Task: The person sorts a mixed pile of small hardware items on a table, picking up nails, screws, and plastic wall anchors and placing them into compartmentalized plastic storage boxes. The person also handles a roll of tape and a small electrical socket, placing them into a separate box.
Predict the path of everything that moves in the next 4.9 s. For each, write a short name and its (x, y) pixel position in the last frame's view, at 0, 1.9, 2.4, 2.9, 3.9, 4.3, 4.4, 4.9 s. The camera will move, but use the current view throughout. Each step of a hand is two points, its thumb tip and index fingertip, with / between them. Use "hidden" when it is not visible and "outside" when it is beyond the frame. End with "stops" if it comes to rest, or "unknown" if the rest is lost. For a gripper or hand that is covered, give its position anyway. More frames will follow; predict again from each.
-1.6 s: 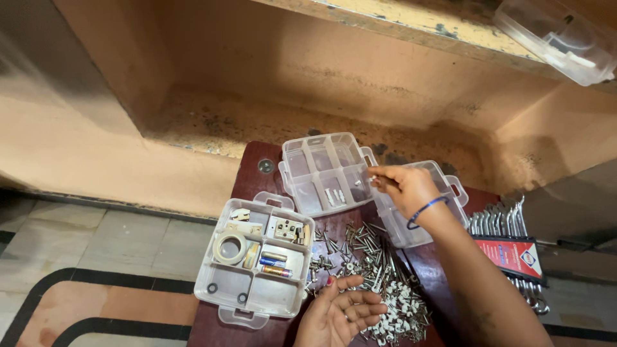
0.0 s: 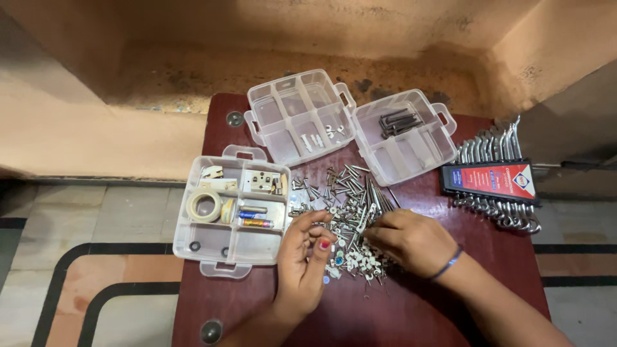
right hand: (373, 250)/(366, 239) (411, 220)/(411, 214) (415, 214)/(414, 208) (419, 205)/(415, 206) (427, 192)/(421, 191) stops

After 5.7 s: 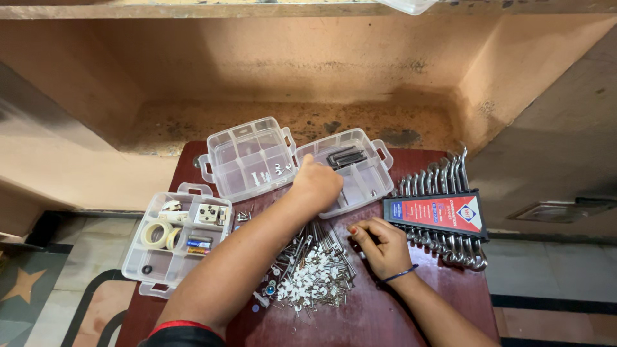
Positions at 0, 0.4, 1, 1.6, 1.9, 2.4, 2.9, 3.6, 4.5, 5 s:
left hand: (326, 193)/(326, 193) (321, 185)/(317, 187) (294, 209)/(298, 200) (296, 214)/(296, 208) (292, 214)/(294, 210) (294, 207)/(295, 203) (288, 205)/(290, 200) (345, 228)/(350, 231) (345, 231)/(351, 233) (348, 235)/(355, 233)
right hand: (355, 229)/(355, 229) (358, 229)/(356, 228) (362, 230)/(357, 230) (361, 230)/(357, 231) (361, 231)/(356, 231) (359, 232)/(356, 232) (360, 232)/(357, 233) (358, 233)/(360, 212) (358, 231)/(356, 220) (357, 234)/(355, 218)

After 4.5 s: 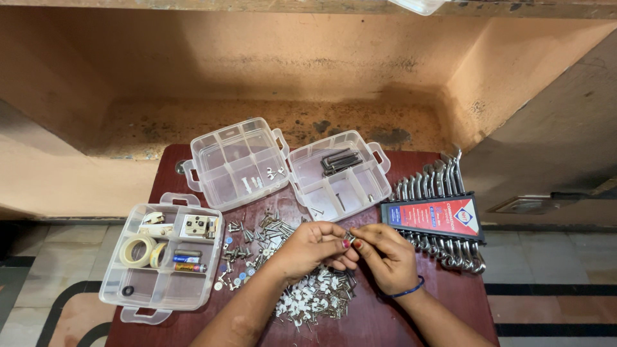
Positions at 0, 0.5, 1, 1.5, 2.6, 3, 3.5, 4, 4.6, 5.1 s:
small bunch of silver screws: (350, 237) (349, 240) (349, 241) (349, 236) (349, 238) (346, 235) (348, 234) (349, 235) (346, 239) (308, 193)
left hand: (344, 241)/(349, 242) (346, 245)/(353, 242) (343, 249)/(352, 229) (339, 238)/(348, 230) (340, 236)/(348, 232) (342, 241)/(349, 230) (340, 236)/(347, 227) (338, 231)/(345, 229) (341, 236)/(346, 231) (303, 201)/(303, 193)
right hand: (358, 242)/(355, 230) (357, 245)/(355, 228) (360, 241)/(355, 227) (361, 241)/(358, 232) (356, 246)/(356, 231) (358, 245)/(356, 233) (360, 244)/(357, 232) (358, 247)/(357, 229) (356, 246)/(354, 236) (363, 240)/(364, 221)

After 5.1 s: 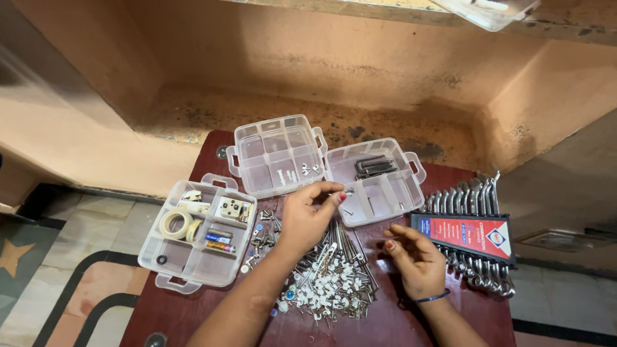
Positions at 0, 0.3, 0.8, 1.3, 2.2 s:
small bunch of silver screws: (347, 192) (352, 198) hidden hidden (360, 213)
left hand: (341, 198)/(342, 191) (348, 203)/(349, 197) (347, 203)/(347, 199) (352, 214)/(359, 204) (355, 184)/(359, 176)

